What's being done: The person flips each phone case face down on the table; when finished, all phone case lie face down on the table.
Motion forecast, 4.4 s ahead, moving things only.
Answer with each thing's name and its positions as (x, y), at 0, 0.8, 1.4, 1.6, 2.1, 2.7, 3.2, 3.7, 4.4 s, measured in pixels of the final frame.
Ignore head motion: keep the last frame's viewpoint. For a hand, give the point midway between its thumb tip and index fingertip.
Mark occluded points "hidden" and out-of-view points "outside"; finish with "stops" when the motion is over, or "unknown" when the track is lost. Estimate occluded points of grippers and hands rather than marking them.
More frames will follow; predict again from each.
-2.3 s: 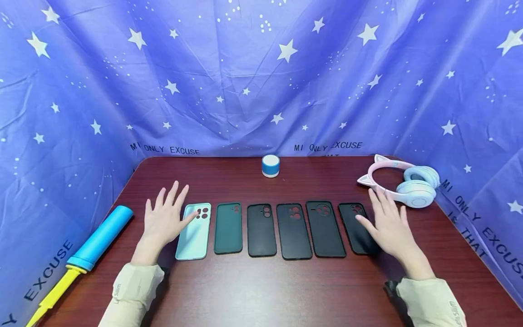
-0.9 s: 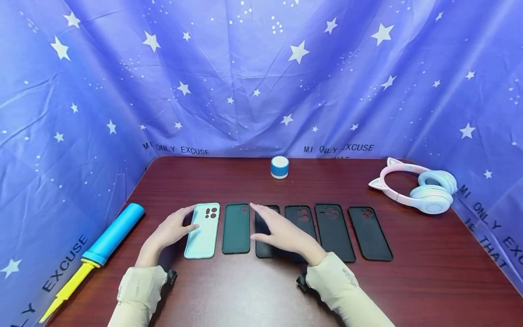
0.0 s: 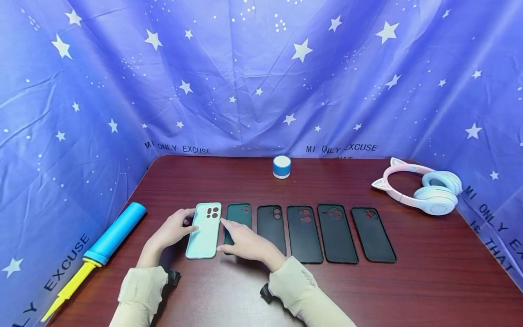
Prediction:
right hand: (221, 233) (214, 238) (213, 238) (212, 236) (206, 236) (205, 233) (204, 231) (206, 231) (215, 234)

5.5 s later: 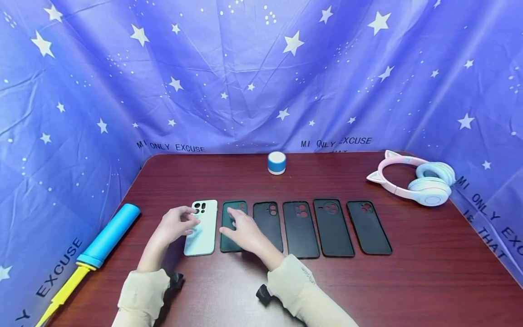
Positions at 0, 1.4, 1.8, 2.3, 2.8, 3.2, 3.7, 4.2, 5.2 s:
left hand: (200, 219) (226, 218) (223, 214) (224, 213) (227, 210) (229, 207) (232, 208) (233, 211) (232, 218)
right hand: (227, 218) (242, 219) (241, 219) (237, 221) (234, 221) (233, 220) (234, 219) (236, 218) (250, 216)

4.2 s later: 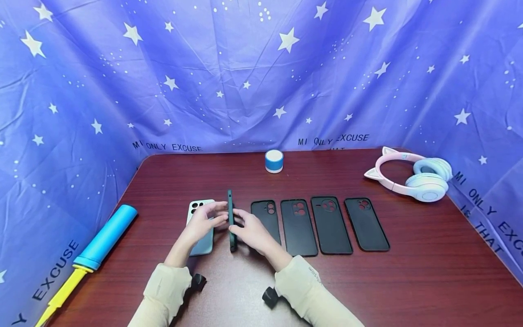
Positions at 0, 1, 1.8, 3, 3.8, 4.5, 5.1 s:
left hand: (230, 211) (230, 217) (228, 220) (244, 204) (259, 216) (258, 213) (256, 211)
right hand: (233, 217) (247, 215) (243, 220) (270, 209) (277, 217) (276, 215) unknown

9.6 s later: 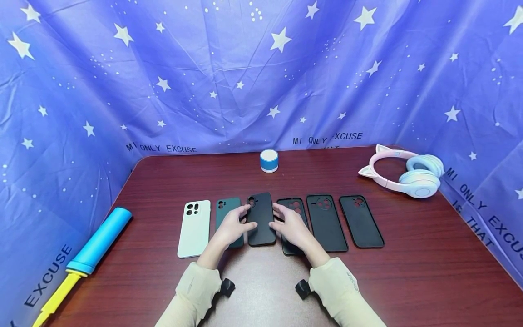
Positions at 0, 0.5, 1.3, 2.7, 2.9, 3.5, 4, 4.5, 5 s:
left hand: (257, 215) (256, 213) (280, 211) (285, 208) (286, 208) (285, 210) (283, 207) (278, 206) (278, 204)
right hand: (275, 213) (275, 211) (303, 205) (305, 206) (305, 206) (303, 208) (302, 209) stops

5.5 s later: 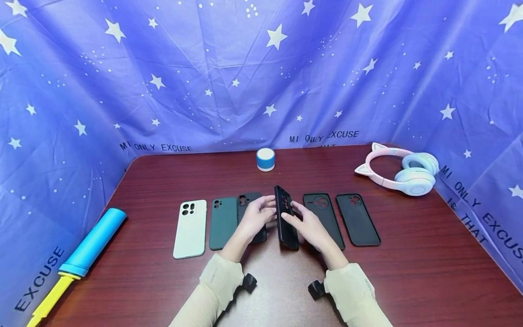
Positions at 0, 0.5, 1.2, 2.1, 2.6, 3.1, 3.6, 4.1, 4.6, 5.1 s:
right hand: (293, 207) (291, 208) (288, 209) (290, 208) (298, 206) (303, 207) (302, 210) (299, 212) (305, 206) (330, 202)

